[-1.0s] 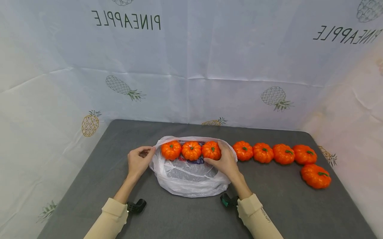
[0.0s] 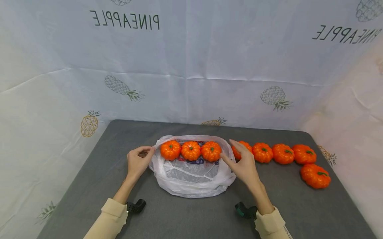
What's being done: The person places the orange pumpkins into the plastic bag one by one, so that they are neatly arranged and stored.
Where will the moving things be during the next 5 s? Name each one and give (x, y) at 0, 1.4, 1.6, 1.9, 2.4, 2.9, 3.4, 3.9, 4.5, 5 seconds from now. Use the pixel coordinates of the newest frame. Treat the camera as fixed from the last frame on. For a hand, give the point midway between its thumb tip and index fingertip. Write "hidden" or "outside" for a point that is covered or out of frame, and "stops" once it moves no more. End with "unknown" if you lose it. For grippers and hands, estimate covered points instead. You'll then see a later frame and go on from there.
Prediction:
small orange pumpkin: (315, 176) (315, 176) (315, 176) (316, 176) (312, 176) (294, 177) (279, 175) (263, 171) (237, 160) (211, 160)
right hand: (226, 149) (297, 162) (309, 164) (321, 169) (317, 174) (296, 174) (280, 172) (261, 169) (235, 158) (208, 160)

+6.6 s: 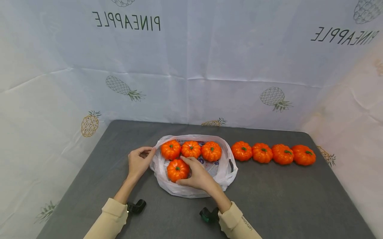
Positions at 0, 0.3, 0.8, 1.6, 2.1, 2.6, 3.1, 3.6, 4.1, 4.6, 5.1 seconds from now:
small orange pumpkin: (178, 171) (175, 171) (170, 170) stops
right hand: (178, 170) (174, 172) (170, 172) (170, 170) (191, 157) (220, 145) (236, 142) (241, 144) (239, 149) (238, 150) (241, 145)

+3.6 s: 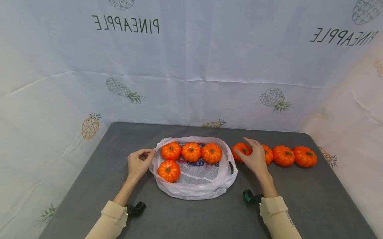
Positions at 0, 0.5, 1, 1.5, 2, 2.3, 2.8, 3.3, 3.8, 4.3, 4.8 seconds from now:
small orange pumpkin: (242, 152) (241, 152) (240, 152) (242, 149) (243, 146) (237, 147) (221, 152) (205, 159) (194, 168) (190, 171) (191, 172)
right hand: (242, 145) (239, 150) (238, 152) (241, 147) (242, 143) (235, 143) (217, 150) (198, 158) (188, 167) (184, 172) (188, 171)

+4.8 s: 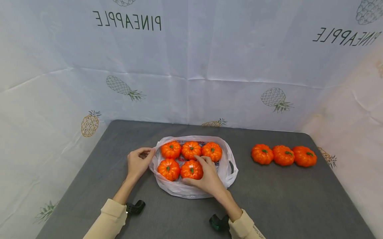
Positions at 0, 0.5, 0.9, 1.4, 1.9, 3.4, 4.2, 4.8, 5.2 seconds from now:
right hand: (188, 170) (188, 170) (188, 171) (189, 169) (206, 159) (260, 150) (257, 154) stops

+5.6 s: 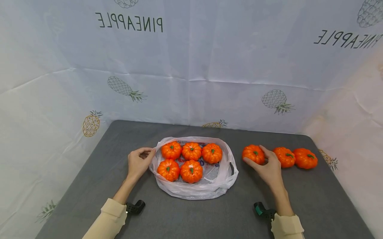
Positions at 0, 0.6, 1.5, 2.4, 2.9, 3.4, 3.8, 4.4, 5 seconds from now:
small orange pumpkin: (254, 155) (243, 153) (216, 168) (214, 172) stops
right hand: (255, 153) (243, 152) (213, 168) (211, 173) (210, 174) (210, 174) (210, 173) (213, 170) (243, 155)

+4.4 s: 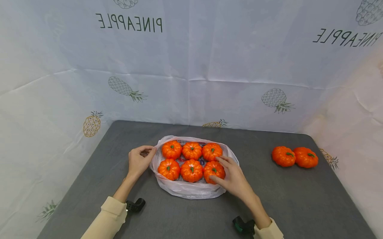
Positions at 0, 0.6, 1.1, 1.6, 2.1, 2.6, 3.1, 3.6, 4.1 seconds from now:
small orange pumpkin: (284, 157) (284, 157) (284, 157) (283, 156) (283, 156) (274, 158) (270, 158) (265, 156) (251, 151)
right hand: (213, 169) (243, 154) (268, 149) (284, 150) (288, 155) (277, 157) (274, 158) (266, 155) (252, 150)

